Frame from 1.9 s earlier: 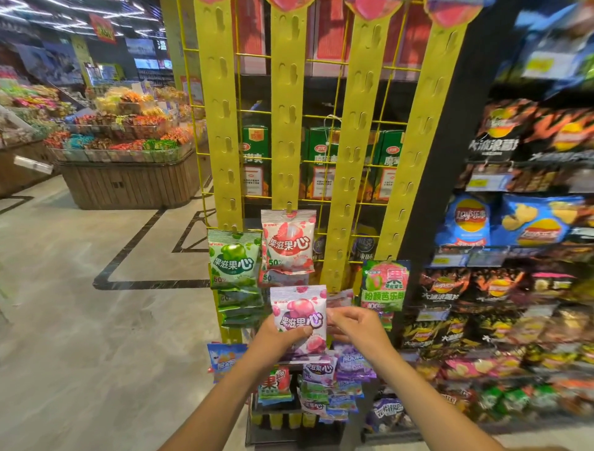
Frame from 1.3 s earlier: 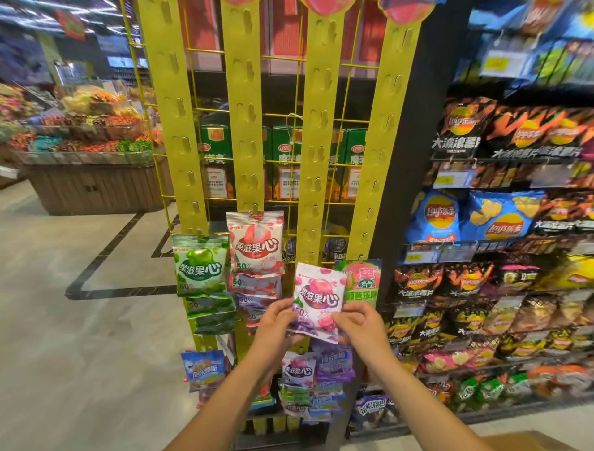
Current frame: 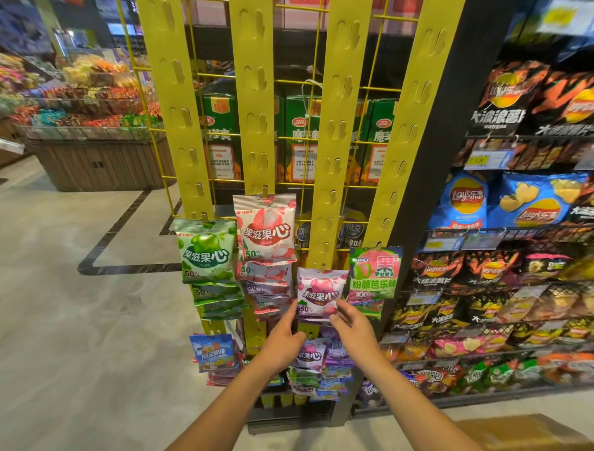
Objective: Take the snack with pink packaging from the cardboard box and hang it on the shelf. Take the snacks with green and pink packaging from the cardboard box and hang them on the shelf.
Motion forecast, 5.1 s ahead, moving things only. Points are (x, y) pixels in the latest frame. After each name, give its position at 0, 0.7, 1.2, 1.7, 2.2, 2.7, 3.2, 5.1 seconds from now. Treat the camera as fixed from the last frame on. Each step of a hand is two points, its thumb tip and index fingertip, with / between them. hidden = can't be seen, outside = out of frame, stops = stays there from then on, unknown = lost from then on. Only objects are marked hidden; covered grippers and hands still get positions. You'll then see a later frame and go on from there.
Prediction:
left hand: (302, 333)/(296, 299) (296, 342)/(289, 308) (324, 389)/(329, 344) outside/(488, 432) outside outside outside outside
right hand: (331, 315)/(337, 297) (330, 326)/(335, 312) (377, 389)/(392, 356) outside outside outside outside outside

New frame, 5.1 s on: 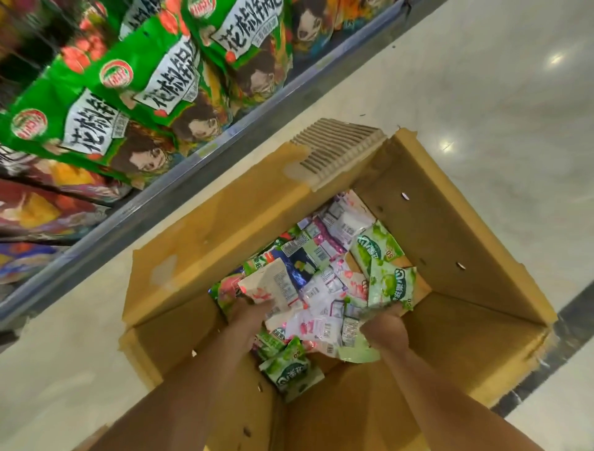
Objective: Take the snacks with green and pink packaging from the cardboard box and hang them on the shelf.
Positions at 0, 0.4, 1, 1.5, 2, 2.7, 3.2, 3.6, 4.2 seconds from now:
peach-pink and white candy packet: (270, 286) (263, 298) (147, 352) hidden hidden hidden hidden hidden hidden
left hand: (275, 305)/(262, 303) (266, 315)/(259, 304) (130, 449)/(157, 377) unknown

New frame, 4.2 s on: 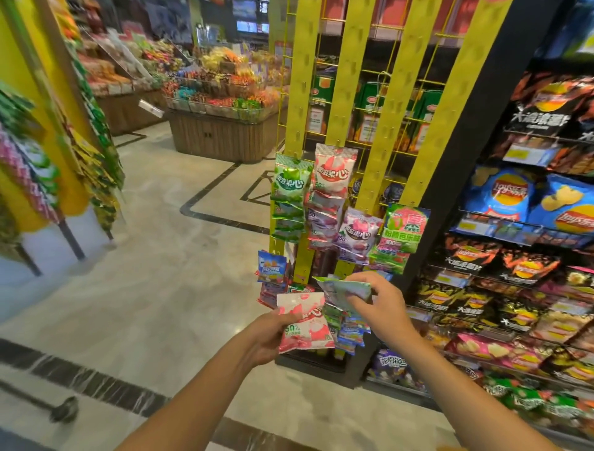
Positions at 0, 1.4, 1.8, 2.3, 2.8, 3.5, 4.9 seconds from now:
peach-pink and white candy packet: (304, 321) (325, 249) (309, 228) (271, 184) (263, 200) (259, 214) (331, 139)
green apple candy packet: (343, 292) (352, 265) (336, 243) (304, 192) (299, 156) (294, 166) (293, 162)
left hand: (305, 320)/(304, 315) (343, 262)/(331, 250) (328, 241)/(317, 231) (283, 190)/(283, 181) (262, 205)/(266, 194) (256, 221)/(262, 211) (329, 148)/(334, 142)
right hand: (348, 296)/(345, 283) (367, 255)/(363, 257) (348, 233)/(348, 232) (312, 182)/(318, 178) (304, 145)/(308, 149) (296, 164)/(301, 170) (348, 147)/(352, 141)

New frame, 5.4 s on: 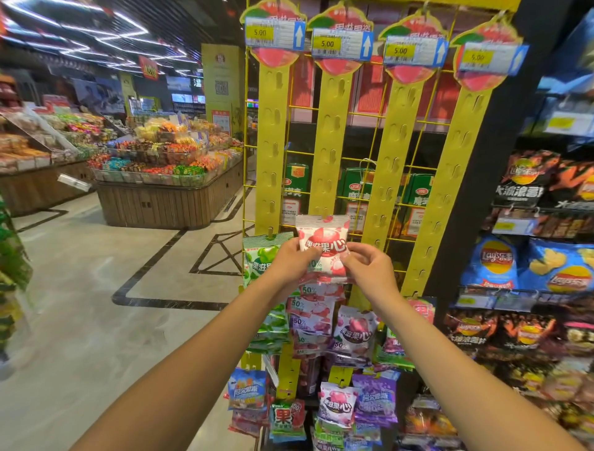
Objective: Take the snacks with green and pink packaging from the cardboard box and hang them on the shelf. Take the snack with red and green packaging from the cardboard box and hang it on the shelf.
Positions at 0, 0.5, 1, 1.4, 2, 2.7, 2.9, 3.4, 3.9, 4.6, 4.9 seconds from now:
left hand: (319, 250)/(322, 247) (280, 270)/(244, 247) (263, 283)/(242, 256) (266, 287)/(246, 260) (271, 301)/(246, 267) (454, 412)/(444, 360) outside/(529, 414) outside outside outside outside
right hand: (342, 254)/(345, 246) (334, 258)/(340, 247) (323, 264)/(344, 255) (324, 265)/(344, 257) (335, 290)/(356, 271) (511, 424)/(514, 386) outside outside outside outside outside

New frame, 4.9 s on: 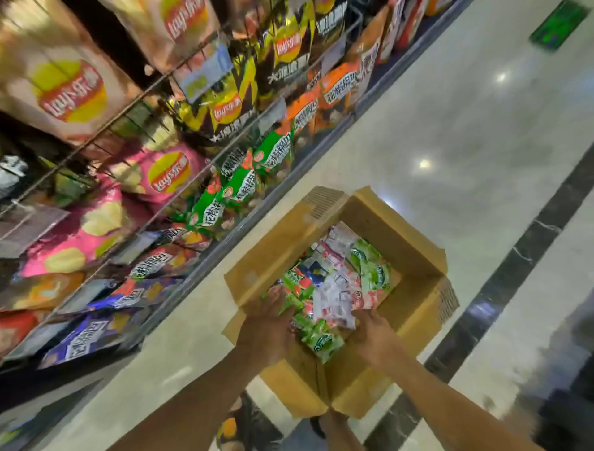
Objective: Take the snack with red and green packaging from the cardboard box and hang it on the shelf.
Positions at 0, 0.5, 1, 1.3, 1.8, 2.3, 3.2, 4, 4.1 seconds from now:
red and green candy packet: (297, 280) (297, 280) (302, 283) (303, 286) (303, 290) (276, 321) hidden hidden hidden
green apple candy packet: (323, 340) (323, 340) (323, 340) (319, 346) (324, 332) (338, 336) hidden hidden hidden
left hand: (291, 333)/(293, 304) (296, 332)/(295, 309) (299, 289)/(298, 291) (302, 282)/(294, 288) (298, 299)/(292, 295) (269, 306)/(270, 303) unknown
right hand: (346, 333)/(350, 318) (324, 344)/(329, 321) (333, 341)/(319, 316) (333, 338)/(326, 323) (340, 331)/(331, 325) (347, 328)/(343, 326) unknown

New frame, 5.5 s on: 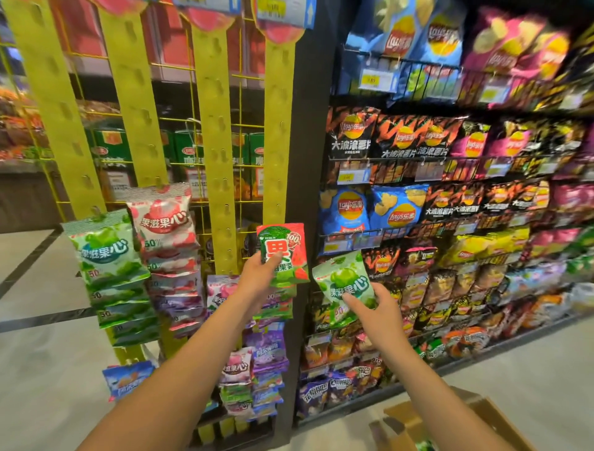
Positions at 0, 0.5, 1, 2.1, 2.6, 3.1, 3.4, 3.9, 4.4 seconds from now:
green apple candy packet: (345, 288) (346, 287) (338, 288) (324, 282) (286, 277) (161, 277) (98, 256) (86, 198) (90, 224)
left hand: (282, 252)/(285, 254) (279, 255)/(277, 249) (281, 266)/(276, 265) (267, 272)/(259, 265) (266, 280)/(268, 282) (141, 264)/(132, 268) (72, 241)/(58, 251) (57, 188)/(56, 190) (68, 215)/(63, 214)
right hand: (346, 293)/(351, 291) (346, 292)/(354, 287) (339, 293)/(345, 288) (324, 287)/(331, 283) (288, 283)/(295, 278) (178, 282)/(184, 271) (124, 259)/(127, 252) (107, 203)/(121, 199) (108, 230)/(115, 228)

